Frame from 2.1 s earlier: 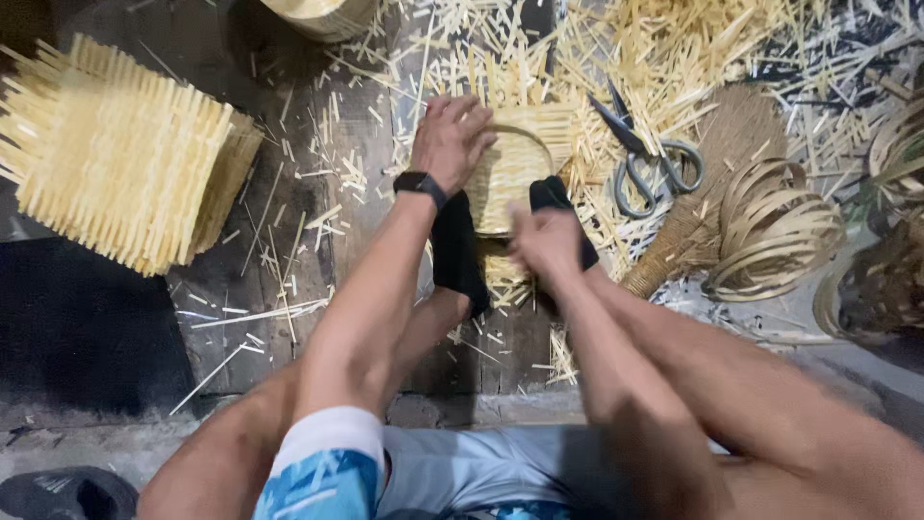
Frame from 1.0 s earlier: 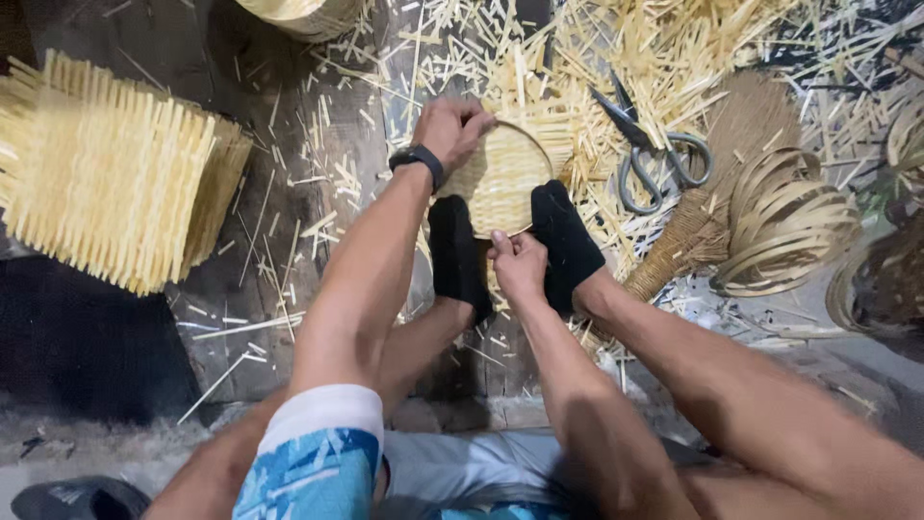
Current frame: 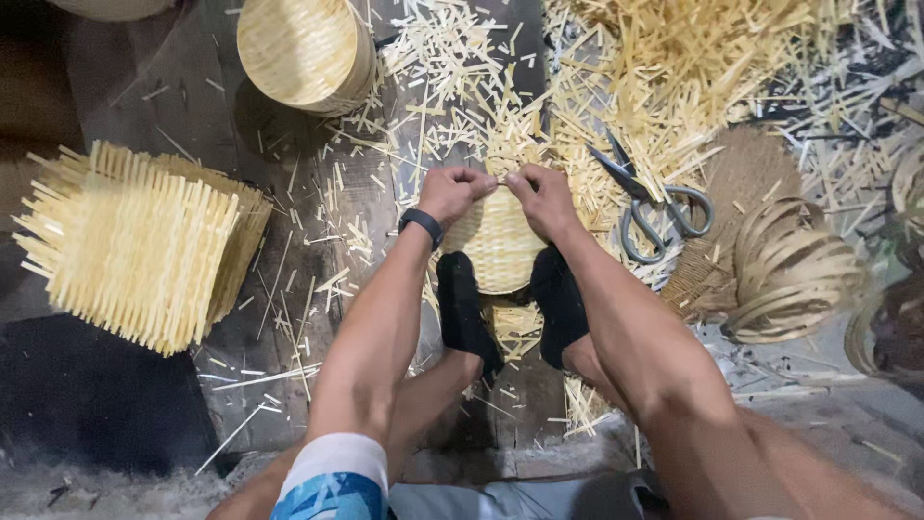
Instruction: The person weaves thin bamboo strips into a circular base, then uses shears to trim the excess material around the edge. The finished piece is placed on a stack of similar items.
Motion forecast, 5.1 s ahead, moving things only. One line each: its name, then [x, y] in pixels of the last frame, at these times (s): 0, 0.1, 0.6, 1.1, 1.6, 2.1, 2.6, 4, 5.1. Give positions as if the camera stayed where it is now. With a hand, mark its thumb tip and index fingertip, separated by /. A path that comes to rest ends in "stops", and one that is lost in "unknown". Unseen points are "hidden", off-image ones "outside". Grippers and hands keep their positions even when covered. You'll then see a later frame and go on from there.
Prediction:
woven bamboo mat: [495, 237] [495, 237] [501, 232] [550, 237] [550, 229] hidden hidden hidden hidden
thin bamboo hoop: [494, 237] [498, 238] [480, 231] [507, 213] [497, 229] [483, 248] [483, 248] [521, 254] [521, 249]
round dark wooden mold: hidden hidden hidden hidden [507, 211] [481, 245] [492, 242] [518, 253] [521, 251]
large metal shears: [648, 196] [648, 196] [648, 196] [648, 196] [648, 196] [648, 196] [648, 196] [601, 257] [608, 226]
left hand: [491, 184]/[484, 186] [491, 176]/[481, 169] [432, 221]/[432, 235] [477, 221]/[451, 200] [521, 257]/[522, 250] [417, 281]/[415, 277] [432, 253]/[418, 240] [532, 278]/[520, 222] [535, 290]/[500, 224]
right hand: [509, 179]/[518, 189] [507, 173]/[508, 180] [453, 187]/[475, 182] [608, 205]/[643, 176] [609, 237]/[612, 228] [473, 277]/[456, 209] [484, 253]/[500, 199] [601, 274]/[636, 268] [607, 243]/[640, 230]

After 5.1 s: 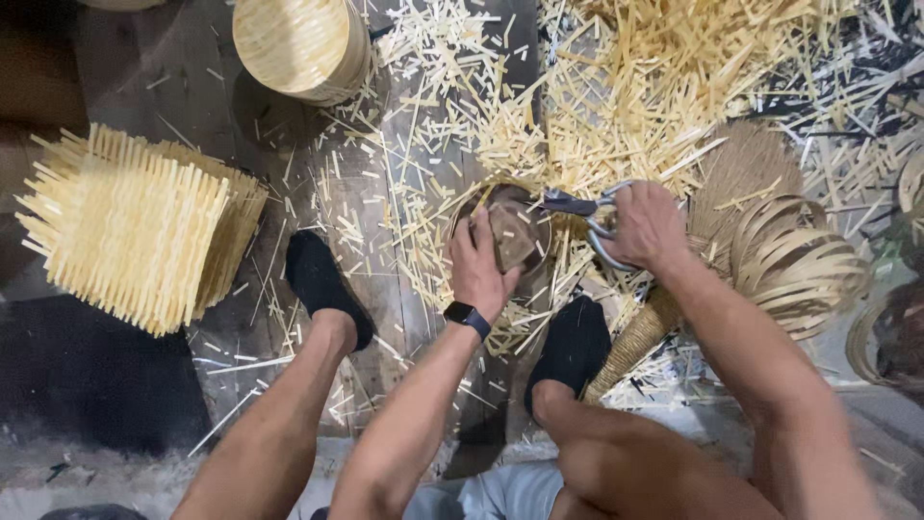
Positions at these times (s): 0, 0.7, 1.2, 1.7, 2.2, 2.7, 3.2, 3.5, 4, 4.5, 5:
thin bamboo hoop: [500, 228] [502, 231] [504, 238] [501, 236] [491, 233] [501, 239] [515, 256] [515, 253] [515, 248] [513, 227] [518, 241]
round dark wooden mold: [502, 231] [502, 231] [505, 240] [502, 237] [493, 233] [501, 240] [516, 258] [514, 255] [515, 249] [515, 227] [530, 251]
large metal shears: [595, 209] [596, 209] [577, 209] [578, 208] [588, 208] [650, 165] stops
left hand: [515, 269]/[480, 203] [517, 255]/[469, 194] [500, 269]/[522, 211] [517, 277]/[499, 199] [520, 276]/[499, 201] [487, 210]/[459, 178] [502, 216]/[494, 205] [474, 221]/[467, 224] [472, 245]/[466, 244] [491, 255]/[496, 264] [499, 225]/[499, 213]
right hand: [594, 226]/[628, 215] [592, 228]/[625, 217] [589, 220]/[624, 211] [595, 218]/[619, 207] [590, 218]/[620, 216] [631, 199]/[667, 182] [549, 234]/[556, 238] [555, 252]/[562, 252] [557, 254]/[557, 257] [553, 246]/[554, 248] [522, 270]/[549, 232]

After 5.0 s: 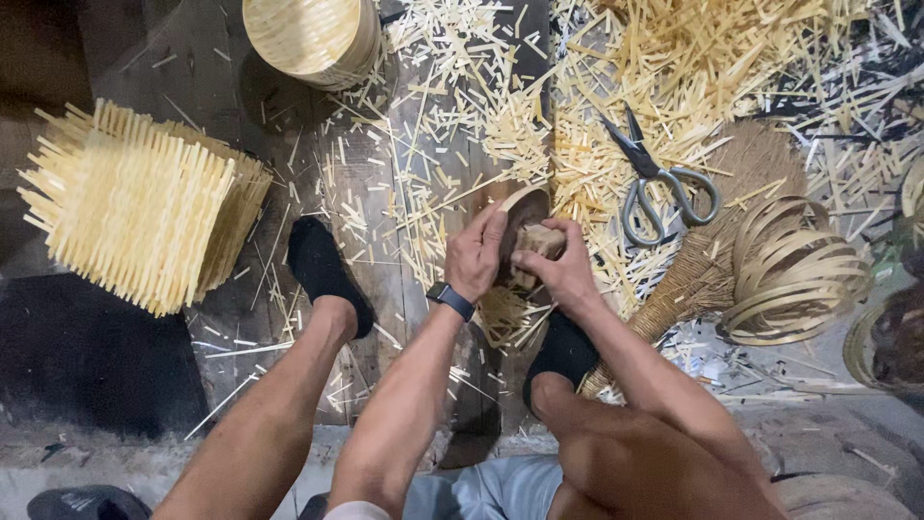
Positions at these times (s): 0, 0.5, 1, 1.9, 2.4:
woven bamboo mat: [520, 228] [465, 220] [334, 30] [242, 9] [242, 9]
thin bamboo hoop: [517, 231] [465, 220] [336, 31] [242, 9] [242, 9]
round dark wooden mold: [528, 243] [646, 219] [629, 219] [513, 225] [479, 220]
left hand: [497, 216]/[496, 205] [475, 228]/[453, 214] [354, 118]/[374, 101] [481, 203]/[475, 187] [182, 217]/[162, 191]
right hand: [519, 262]/[546, 226] [619, 237]/[677, 189] [606, 242]/[655, 198] [580, 211]/[566, 203] [542, 224]/[537, 239]

